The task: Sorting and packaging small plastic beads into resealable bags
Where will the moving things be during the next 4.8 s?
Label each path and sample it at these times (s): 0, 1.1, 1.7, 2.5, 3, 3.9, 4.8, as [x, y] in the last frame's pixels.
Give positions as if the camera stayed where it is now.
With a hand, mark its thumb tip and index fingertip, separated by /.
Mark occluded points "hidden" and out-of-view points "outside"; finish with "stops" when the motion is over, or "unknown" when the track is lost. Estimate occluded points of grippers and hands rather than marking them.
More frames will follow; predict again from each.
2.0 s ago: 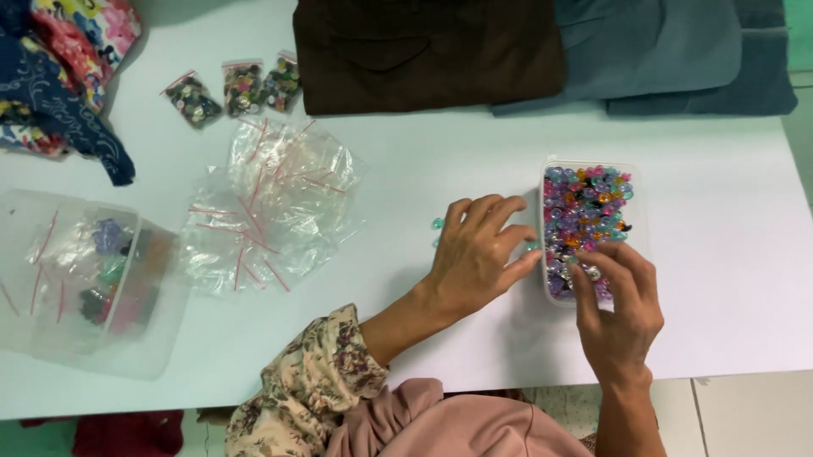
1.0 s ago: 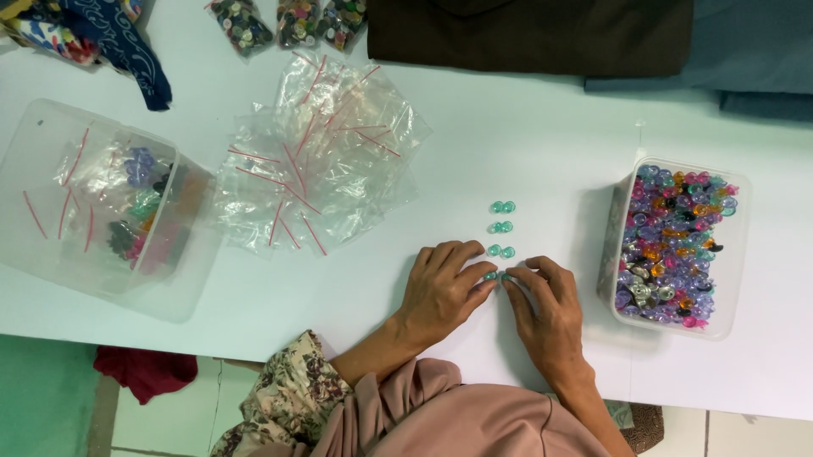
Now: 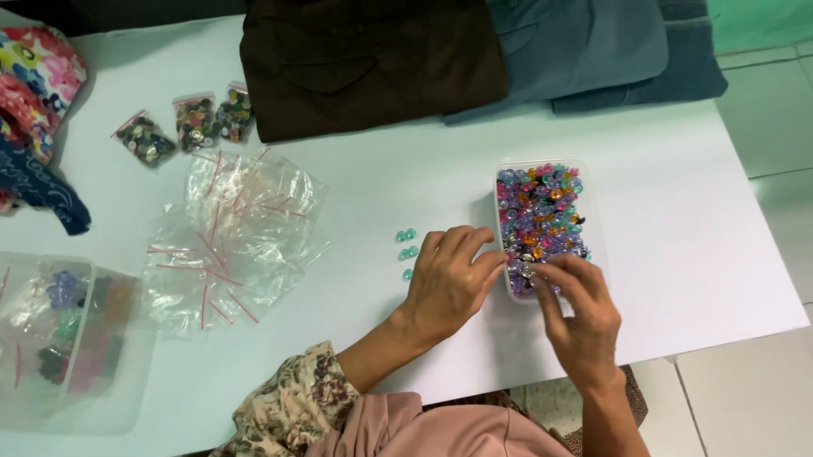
small clear zip bag with red seal: hidden hidden [166, 323] [166, 323] [166, 323] [166, 323] [182, 345]
teal bead: hidden hidden [439, 292] [423, 327] [420, 326] hidden hidden
teal bead: hidden hidden [484, 290] [430, 324] [430, 322] hidden hidden
left hand: [501, 263]/[500, 257] [522, 237]/[519, 231] [441, 297]/[432, 288] [419, 328]/[412, 320] [421, 329]/[411, 319] [241, 331]/[240, 334] [231, 340]/[232, 332]
right hand: [542, 278]/[536, 266] [580, 217]/[585, 212] [486, 295]/[488, 284] [435, 327]/[433, 315] [436, 326]/[430, 313] [285, 312]/[276, 302] [286, 311]/[284, 311]

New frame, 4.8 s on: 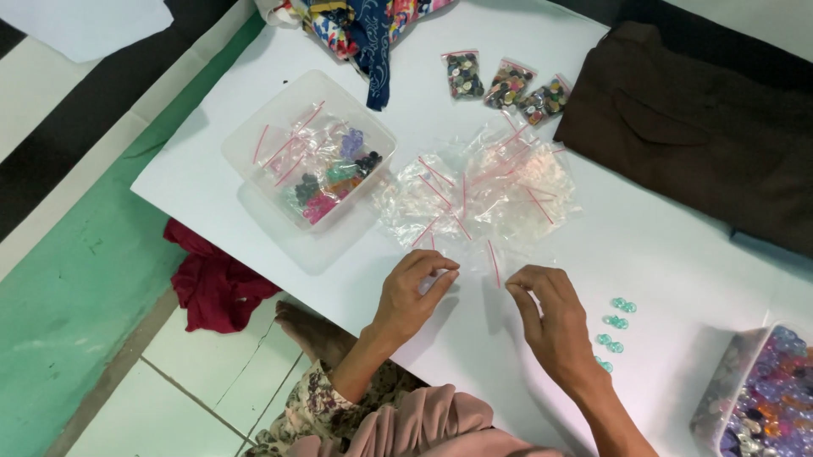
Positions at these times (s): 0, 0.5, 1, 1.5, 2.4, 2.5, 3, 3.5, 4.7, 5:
small clear zip bag with red seal: [480, 264] [625, 341] [686, 369] [669, 349] [638, 344] [638, 344] [646, 323] stops
left hand: [453, 275]/[455, 268] [590, 333]/[583, 331] [627, 367]/[617, 359] [616, 393]/[629, 363] [607, 396]/[629, 365] [603, 393]/[628, 363] [605, 371]/[633, 338] stops
right hand: [516, 288]/[510, 286] [616, 367]/[609, 353] [654, 395]/[663, 380] [635, 377]/[635, 374] [613, 396]/[613, 370] [613, 396]/[613, 368] [604, 402]/[620, 380] [587, 391]/[596, 383] [624, 375]/[635, 361] [608, 370]/[611, 362]

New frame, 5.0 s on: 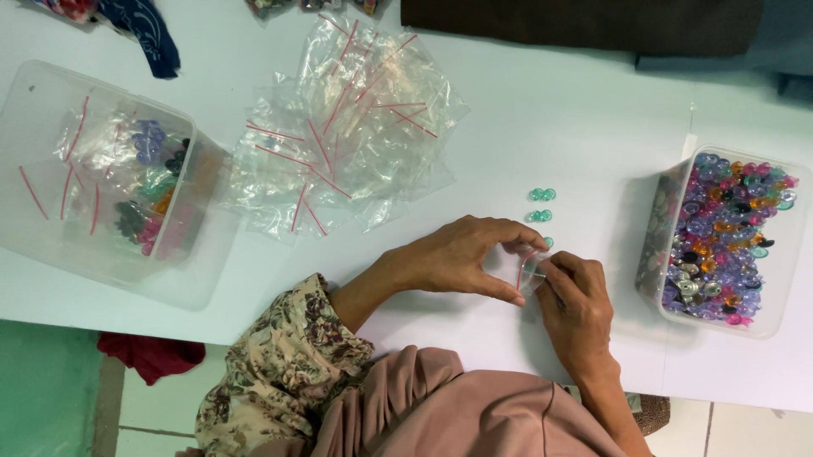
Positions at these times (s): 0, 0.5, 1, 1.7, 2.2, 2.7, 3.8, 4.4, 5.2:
small clear zip bag with red seal: [525, 269] [526, 270] [526, 270] [523, 270] [522, 267] [522, 266] [521, 261] [518, 258] [515, 249]
pair of teal beads: [539, 216] [539, 216] [539, 216] [539, 216] [539, 216] [539, 216] hidden [553, 226] hidden
teal bead: [544, 269] [552, 272] [561, 275] hidden hidden hidden hidden hidden hidden
left hand: [523, 308]/[543, 249] [524, 308]/[545, 251] [520, 306]/[544, 250] [522, 309]/[542, 251] [522, 307]/[540, 247] [524, 305]/[540, 247] [523, 301]/[539, 244] [523, 299]/[536, 236] [528, 292]/[536, 226]
right hand: [542, 274]/[543, 267] [542, 274]/[543, 266] [557, 277]/[564, 264] [552, 253]/[554, 231] [553, 248]/[539, 238] [556, 249]/[557, 235] [543, 225]/[537, 214] [555, 228]/[558, 212] [561, 203]/[561, 182]

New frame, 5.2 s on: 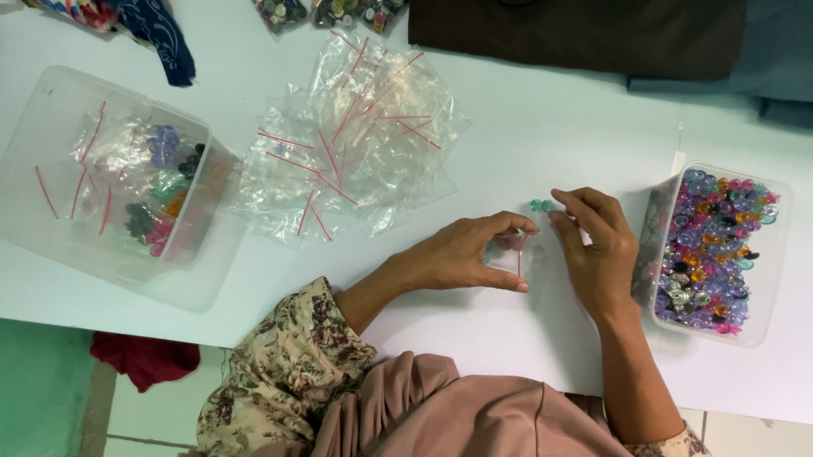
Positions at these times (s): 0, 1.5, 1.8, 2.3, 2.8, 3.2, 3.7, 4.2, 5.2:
small clear zip bag with red seal: [514, 254] [510, 239] [519, 246] [553, 209] [549, 211] [538, 207] [540, 223] [549, 218] [539, 204]
left hand: [527, 295]/[534, 233] [517, 226]/[554, 220] [516, 215]/[560, 222] [490, 186]/[511, 168] [529, 244]/[530, 207] [532, 238]/[522, 232] [528, 235]/[520, 226] [527, 235]/[520, 226] [520, 208]/[522, 211]
right hand: [558, 211]/[558, 192] [571, 247]/[578, 215] [523, 254]/[526, 243] [566, 210]/[577, 214] [560, 216]/[554, 216] [535, 227]/[533, 232] [542, 226]/[541, 227] [549, 226]/[542, 234] [563, 220]/[546, 241]

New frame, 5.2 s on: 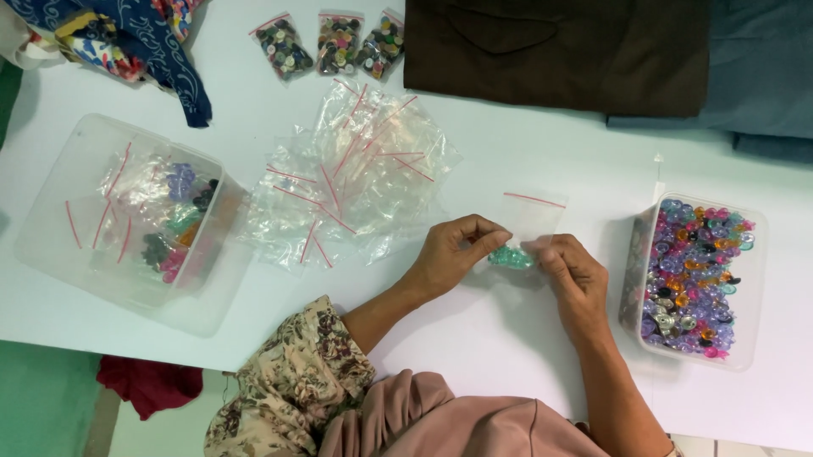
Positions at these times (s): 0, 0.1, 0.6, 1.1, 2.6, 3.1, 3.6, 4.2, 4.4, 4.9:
small clear zip bag with red seal: [523, 232] [523, 230] [511, 217] [536, 245] [542, 253] [532, 257] [531, 262] [523, 264] [523, 259] [524, 257]
left hand: [505, 236]/[508, 238] [504, 235]/[506, 235] [493, 222]/[497, 223] [513, 254]/[512, 251] [521, 270]/[519, 265] [519, 267]/[520, 255] [518, 264]/[518, 260] [509, 251]/[508, 250] [517, 263]/[513, 252] [514, 259]/[510, 254]
right hand: [546, 247]/[532, 267] [528, 263]/[525, 259] [541, 256]/[534, 250] [516, 267]/[517, 254] [535, 260]/[536, 255] [534, 263]/[535, 258] [526, 267]/[529, 260] [496, 279]/[498, 269] [501, 277]/[499, 272] [511, 273]/[509, 266]

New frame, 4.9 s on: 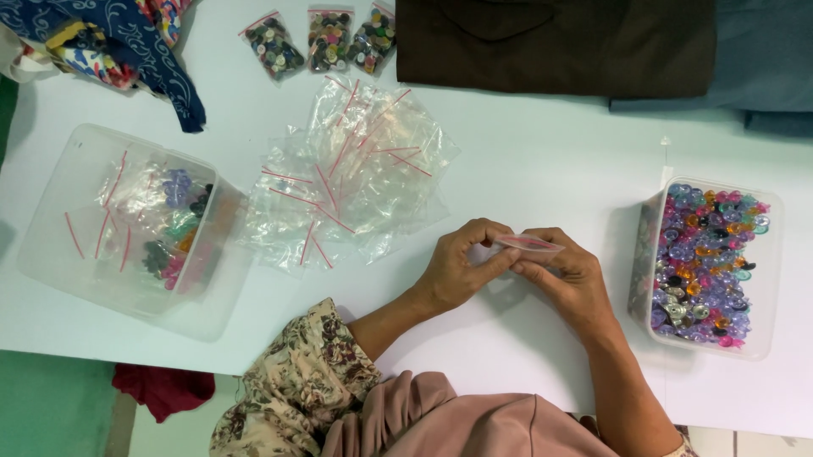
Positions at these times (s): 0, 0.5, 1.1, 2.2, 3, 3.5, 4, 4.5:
small clear zip bag with red seal: [525, 250] [525, 246] [518, 255] [512, 262] [502, 258] [488, 259] [277, 227] [80, 261]
left hand: [515, 253]/[511, 247] [516, 256]/[511, 250] [516, 258]/[514, 246] [517, 262]/[515, 262] [487, 230]/[488, 231] [466, 235]/[465, 237] [204, 237]/[207, 237] [29, 256]/[30, 257]
right hand: [512, 267]/[510, 260] [541, 251]/[540, 245] [532, 262]/[536, 254] [540, 261]/[539, 258] [492, 277]/[497, 272] [493, 276]/[490, 267] [318, 236]/[314, 196] [101, 278]/[95, 263]

